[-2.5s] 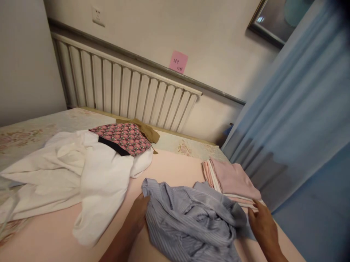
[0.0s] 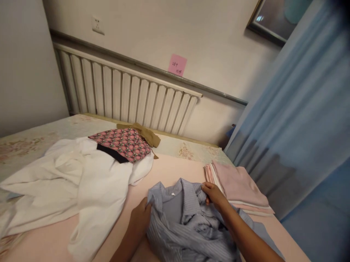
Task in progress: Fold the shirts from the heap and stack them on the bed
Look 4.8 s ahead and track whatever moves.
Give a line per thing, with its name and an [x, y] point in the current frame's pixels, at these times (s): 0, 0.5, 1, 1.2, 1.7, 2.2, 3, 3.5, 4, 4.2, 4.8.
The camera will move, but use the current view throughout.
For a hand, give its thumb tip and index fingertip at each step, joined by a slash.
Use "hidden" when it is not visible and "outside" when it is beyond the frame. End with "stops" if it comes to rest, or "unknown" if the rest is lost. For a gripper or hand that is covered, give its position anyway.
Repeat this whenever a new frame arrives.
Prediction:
blue striped long-sleeve shirt: [186, 227] [185, 193] [189, 194] [189, 195] [190, 199] [207, 196] [184, 197] [184, 197] [183, 197] [178, 202] [176, 203]
left hand: [149, 204]/[153, 203] [163, 160]/[158, 156] [165, 209]/[163, 207] [162, 219]/[164, 218] [159, 229]/[159, 224] [165, 227]/[161, 222] [159, 228]/[160, 223] [159, 228]/[159, 224] [153, 229]/[153, 219] [134, 233]/[134, 222] [130, 237]/[131, 227]
right hand: [200, 185]/[202, 191] [207, 157]/[206, 153] [235, 223]/[231, 215] [235, 234]/[231, 227] [235, 241]/[233, 243] [166, 198]/[156, 180] [221, 210]/[217, 204] [249, 166]/[248, 163] [214, 211]/[211, 212] [215, 208]/[211, 205] [206, 213]/[205, 207]

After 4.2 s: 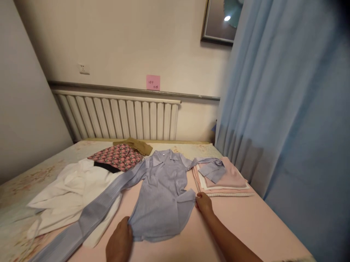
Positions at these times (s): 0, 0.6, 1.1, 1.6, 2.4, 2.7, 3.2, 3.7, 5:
blue striped long-sleeve shirt: [164, 196] [162, 198] [164, 198] [165, 198] [166, 197] [167, 198] [166, 198] [166, 198] [167, 206]
left hand: [128, 225]/[129, 218] [125, 227]/[126, 221] [125, 226]/[126, 221] [126, 225]/[127, 220] [126, 226]/[127, 221] [126, 226]/[127, 220] [126, 226]/[125, 220] [124, 234]/[125, 233] [112, 245]/[115, 246]
right hand: [197, 197]/[196, 196] [191, 202]/[191, 198] [208, 208]/[207, 209] [208, 215]/[207, 213] [205, 215]/[201, 205] [203, 213]/[200, 207] [201, 211]/[199, 211] [205, 215]/[203, 217] [214, 221]/[211, 221]

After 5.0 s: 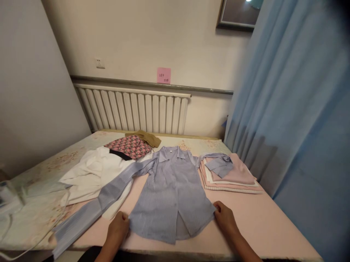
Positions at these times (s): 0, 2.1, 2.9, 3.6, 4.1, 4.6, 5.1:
blue striped long-sleeve shirt: [173, 194] [174, 195] [175, 192] [175, 197] [175, 198] [177, 201] [176, 203]
left hand: [124, 220]/[127, 221] [157, 215]/[155, 222] [167, 206]/[167, 213] [135, 220]/[134, 225] [132, 228]/[132, 230] [136, 226]/[133, 233] [129, 233]/[130, 235]
right hand: [217, 212]/[214, 212] [197, 226]/[188, 214] [183, 232]/[181, 236] [220, 212]/[220, 220] [221, 214]/[221, 221] [223, 218]/[221, 215] [225, 218]/[221, 212]

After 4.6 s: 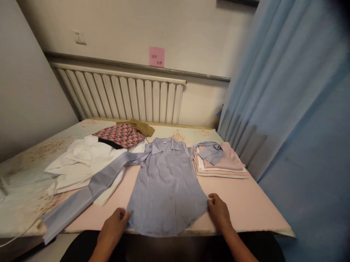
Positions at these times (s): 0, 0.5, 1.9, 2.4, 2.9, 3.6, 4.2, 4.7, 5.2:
left hand: [129, 210]/[126, 217] [122, 217]/[123, 218] [152, 190]/[148, 180] [151, 190]/[148, 180] [151, 190]/[148, 180] [151, 190]/[148, 180] [151, 190]/[148, 180] [151, 190]/[148, 180] [148, 187]/[149, 183]
right hand: [211, 200]/[209, 197] [213, 200]/[210, 195] [184, 186]/[186, 177] stops

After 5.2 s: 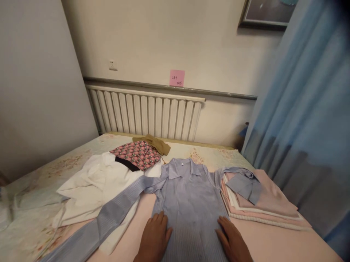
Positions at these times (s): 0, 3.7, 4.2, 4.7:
blue striped long-sleeve shirt: [190, 215] [187, 207] [190, 210] [187, 206]
right hand: [218, 230]/[217, 219] [177, 157]/[176, 159] [187, 158]/[186, 160] [188, 160]/[186, 158]

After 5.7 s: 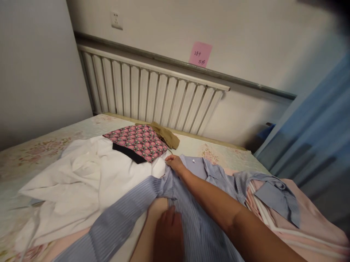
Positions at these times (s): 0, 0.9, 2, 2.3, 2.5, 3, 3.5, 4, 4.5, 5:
blue striped long-sleeve shirt: [202, 222] [206, 238] stops
left hand: [174, 225]/[181, 217] [167, 224]/[169, 212] [168, 223]/[168, 211] [171, 219]/[169, 212] [173, 221]/[169, 212] [170, 223]/[168, 212] stops
right hand: [166, 163]/[164, 161] [205, 236]/[199, 215] unknown

